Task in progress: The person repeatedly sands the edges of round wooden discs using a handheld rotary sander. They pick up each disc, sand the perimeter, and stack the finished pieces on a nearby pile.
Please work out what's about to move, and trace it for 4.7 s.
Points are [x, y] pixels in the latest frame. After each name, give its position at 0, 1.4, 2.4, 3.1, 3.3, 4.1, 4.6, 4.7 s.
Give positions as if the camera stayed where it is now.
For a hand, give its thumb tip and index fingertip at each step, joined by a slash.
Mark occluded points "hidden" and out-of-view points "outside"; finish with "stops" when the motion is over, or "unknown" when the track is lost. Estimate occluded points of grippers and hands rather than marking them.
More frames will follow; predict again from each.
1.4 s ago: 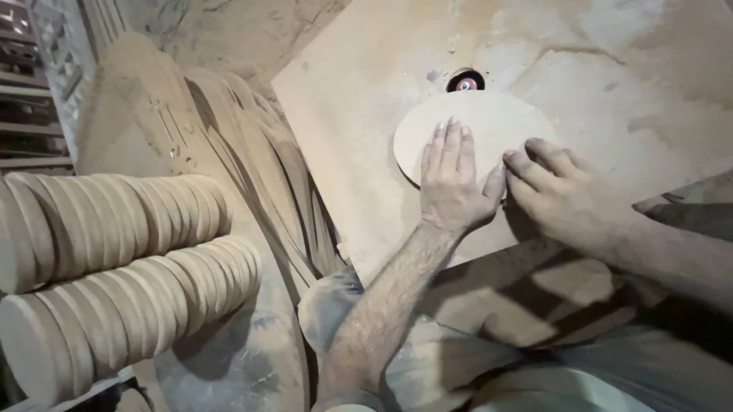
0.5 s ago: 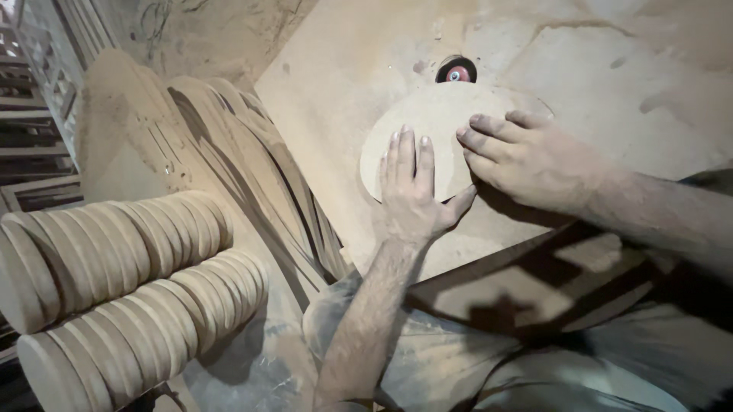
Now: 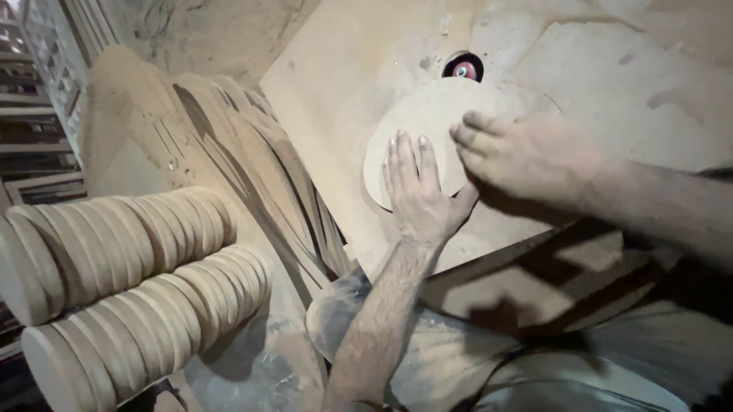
oval wooden disc: [441, 145] [438, 149] [423, 133] [442, 163] [441, 157] [405, 138] [412, 137] [407, 133]
left hand: [471, 180]/[422, 139] [468, 193]/[432, 136] [457, 165]/[416, 122] [461, 209]/[445, 152] [458, 199]/[452, 151] [432, 142]/[402, 113] [431, 132]/[401, 108] [431, 128]/[400, 102]
right hand: [496, 168]/[460, 146] [489, 183]/[461, 158] [479, 178]/[450, 141] [504, 190]/[476, 163] [499, 185]/[474, 156] [474, 188]/[440, 156] [457, 177]/[439, 146] [459, 177]/[445, 147]

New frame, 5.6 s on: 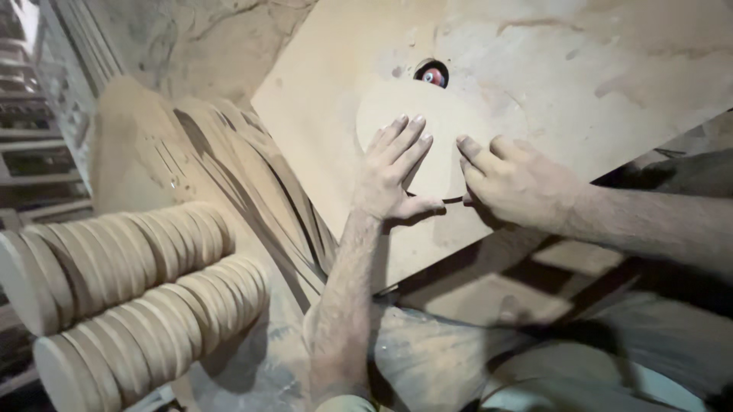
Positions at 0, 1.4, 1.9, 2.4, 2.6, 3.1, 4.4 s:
oval wooden disc: [426, 142] [417, 132] [416, 138] [427, 141] [437, 139] [437, 144] [422, 127]
left hand: [445, 202]/[425, 136] [440, 147]/[411, 123] [436, 146]/[409, 125] [455, 166]/[424, 128] [448, 197]/[425, 130] [449, 197]/[419, 129] [444, 163]/[404, 121]
right hand: [480, 193]/[472, 159] [474, 179]/[445, 145] [471, 179]/[448, 143] [481, 191]/[456, 155] [488, 187]/[464, 150] [490, 180]/[462, 145] [466, 176]/[446, 141]

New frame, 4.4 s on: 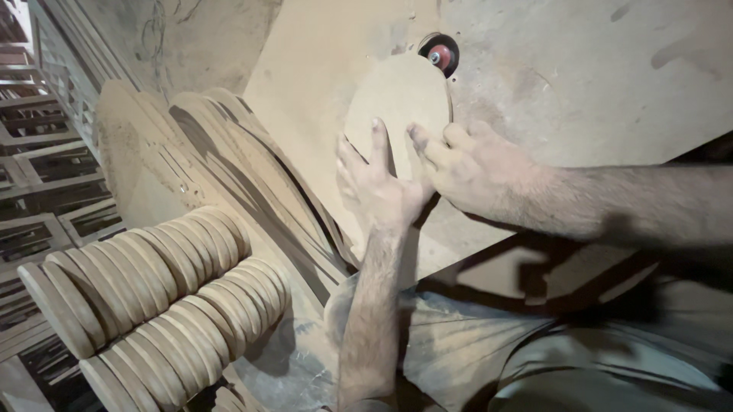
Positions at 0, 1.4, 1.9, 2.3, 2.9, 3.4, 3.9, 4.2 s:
oval wooden disc: [399, 126] [425, 157] [388, 133] [373, 119] [380, 140] [372, 152] [357, 141] [348, 150]
left hand: [430, 161]/[378, 122] [442, 201]/[431, 152] [403, 151]/[389, 122] [389, 134]/[370, 104] [408, 162]/[384, 130] [394, 188]/[369, 143] [386, 159]/[356, 128] [383, 151]/[345, 131]
right hand: [453, 177]/[428, 139] [494, 196]/[469, 158] [463, 224]/[429, 189] [451, 204]/[423, 166] [440, 222]/[424, 178] [424, 221]/[406, 179] [424, 184]/[389, 161] [417, 174]/[380, 152]

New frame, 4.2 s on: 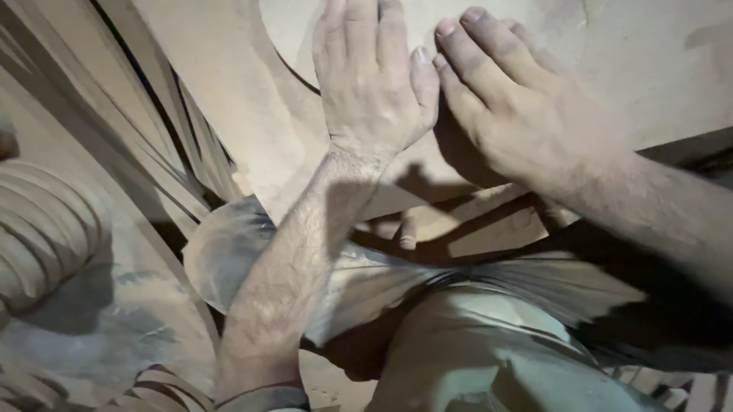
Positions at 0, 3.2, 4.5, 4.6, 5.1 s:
oval wooden disc: [384, 23] outside outside outside outside
left hand: [421, 56]/outside [483, 150]/[484, 98] [492, 60]/outside [506, 72]/outside [519, 115]/[461, 3]

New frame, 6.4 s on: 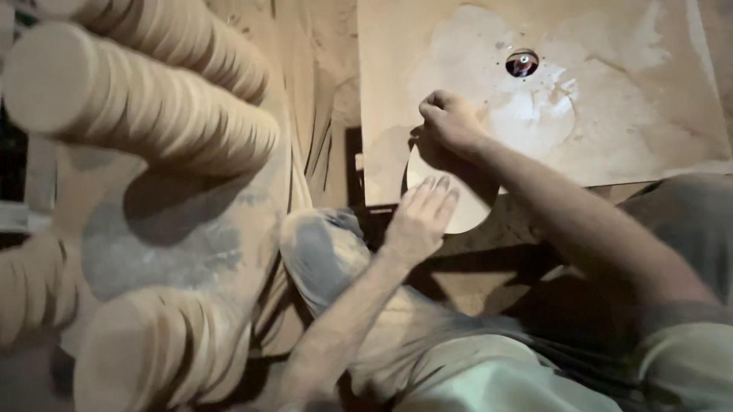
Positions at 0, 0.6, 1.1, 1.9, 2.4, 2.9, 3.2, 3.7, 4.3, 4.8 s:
oval wooden disc: [452, 174] [359, 254] [344, 247] outside hidden hidden hidden hidden outside outside
oval wooden disc: [117, 358] [117, 358] [117, 358] [117, 358] [117, 358] outside outside [13, 345] [362, 221] [391, 177]
left hand: [438, 216]/[450, 190] [348, 228]/[336, 205] [341, 243]/[329, 219] outside outside [72, 404]/outside [67, 400]/outside [54, 359]/[11, 363] [353, 229]/[336, 207] [421, 245]/[411, 213]
right hand: [421, 109]/[418, 115] [413, 204]/[393, 209] [417, 193]/[399, 212] [380, 205]/[372, 202] [396, 222]/[390, 215] [393, 227]/[391, 215] [394, 231]/[392, 214] [387, 234]/[382, 212] [417, 225]/[386, 207] [438, 197]/[425, 176]

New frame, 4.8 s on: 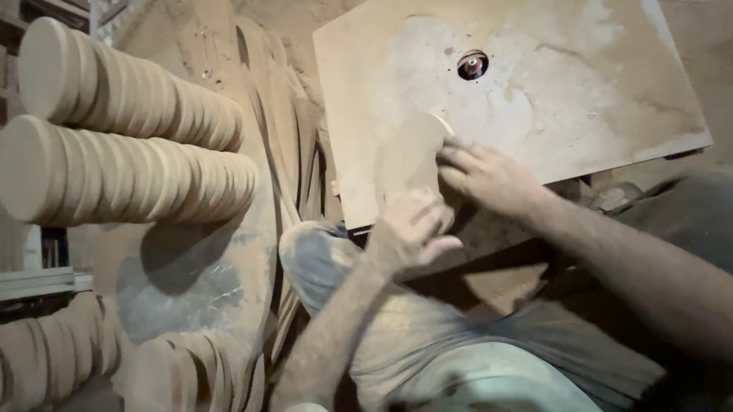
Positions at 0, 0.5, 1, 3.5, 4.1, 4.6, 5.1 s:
oval wooden disc: [412, 174] [453, 162] [471, 153] [448, 140] [456, 134] [466, 133] [470, 139]
left hand: [456, 238]/[440, 207] [424, 199]/[422, 150] [429, 200]/[437, 147] [439, 152]/[429, 127] [445, 156]/[433, 114] [443, 157]/[443, 120] [434, 167]/[434, 117]
right hand: [463, 185]/[447, 167] [449, 235]/[452, 173] [443, 229]/[450, 171] [458, 179]/[443, 151] [467, 182]/[453, 154] [440, 129]/[441, 126] [435, 123]/[437, 123]

